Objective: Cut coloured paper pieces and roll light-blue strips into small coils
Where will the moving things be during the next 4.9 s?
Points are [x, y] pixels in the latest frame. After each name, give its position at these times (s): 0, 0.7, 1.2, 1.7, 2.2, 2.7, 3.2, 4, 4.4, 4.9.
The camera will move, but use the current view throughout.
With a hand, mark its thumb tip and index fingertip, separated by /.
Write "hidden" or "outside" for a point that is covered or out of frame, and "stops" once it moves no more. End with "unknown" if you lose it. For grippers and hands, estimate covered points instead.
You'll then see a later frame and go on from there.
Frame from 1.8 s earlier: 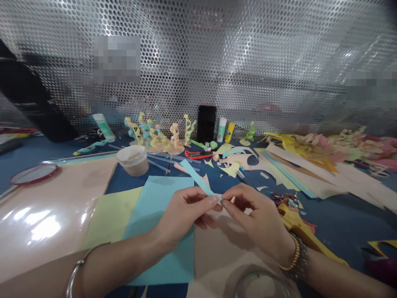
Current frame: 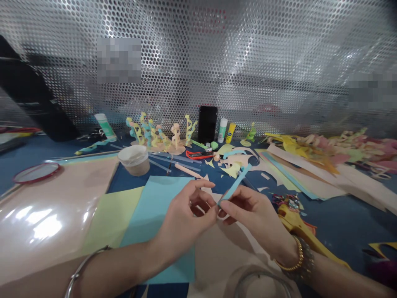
light-blue paper strip: [234, 185] [243, 197] [243, 192] [245, 197] [244, 197] [247, 202] [244, 196] [246, 197] [236, 191] [234, 187]
left hand: [217, 208]/[213, 187] [215, 204]/[211, 186] [219, 208]/[219, 197] [218, 205]/[222, 194] [218, 204]/[221, 196] [223, 207]/[224, 198] [221, 200]/[222, 201] [223, 206]/[224, 198] [220, 203]/[222, 196] [224, 203]/[220, 200]
right hand: [219, 202]/[222, 206] [220, 202]/[224, 204] [221, 198]/[225, 205] [224, 196]/[228, 199] [226, 192]/[229, 201] [222, 199]/[229, 205] [225, 195]/[231, 201] [222, 203]/[230, 196] [224, 197]/[229, 190] [238, 194]/[236, 200]

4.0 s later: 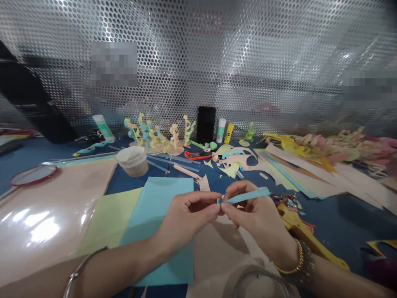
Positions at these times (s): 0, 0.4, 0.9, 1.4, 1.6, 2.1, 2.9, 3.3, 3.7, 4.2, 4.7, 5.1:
light-blue paper strip: [244, 197] [234, 191] [233, 187] [251, 220] [256, 226] [217, 182] [204, 149] [205, 144] [202, 145] [194, 148] [193, 152] [194, 151]
left hand: [222, 206]/[223, 198] [219, 203]/[220, 196] [223, 203]/[219, 200] [238, 240]/[234, 239] [239, 250]/[236, 248] [210, 204]/[206, 204] [204, 161]/[199, 162] [204, 157]/[200, 159] [203, 159]/[199, 160] [201, 158]/[199, 163] [201, 161]/[197, 158] [202, 160]/[200, 160]
right hand: [220, 204]/[228, 196] [222, 197]/[227, 190] [236, 194]/[234, 200] [248, 248]/[240, 244] [240, 253]/[240, 256] [212, 199]/[215, 213] [213, 143]/[210, 149] [203, 155]/[207, 158] [203, 158]/[203, 163] [201, 162]/[201, 164] [205, 159]/[204, 157] [202, 162]/[202, 162]

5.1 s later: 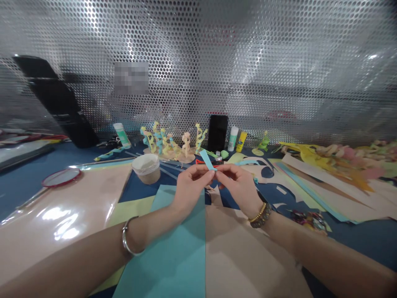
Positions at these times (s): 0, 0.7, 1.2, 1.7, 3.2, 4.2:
light-blue paper strip: [208, 161] [208, 162] [209, 162] [215, 169] [215, 171] [212, 173]

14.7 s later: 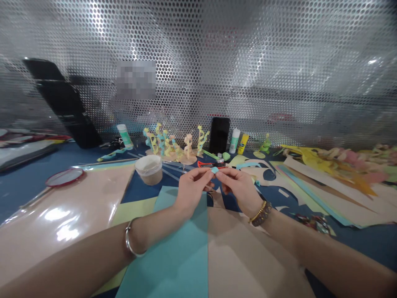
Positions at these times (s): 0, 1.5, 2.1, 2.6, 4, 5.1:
light-blue paper strip: [215, 170] [216, 170] [214, 169] [215, 171] [219, 173] [244, 204]
left hand: [216, 171]/[214, 171] [216, 172]/[213, 171] [216, 172]/[213, 166] [215, 170]/[215, 170] [219, 175]/[218, 175] [248, 212]/[239, 194]
right hand: [217, 172]/[215, 176] [217, 172]/[215, 169] [217, 173]/[215, 173] [217, 173]/[214, 172] [221, 169]/[222, 165] [247, 210]/[243, 205]

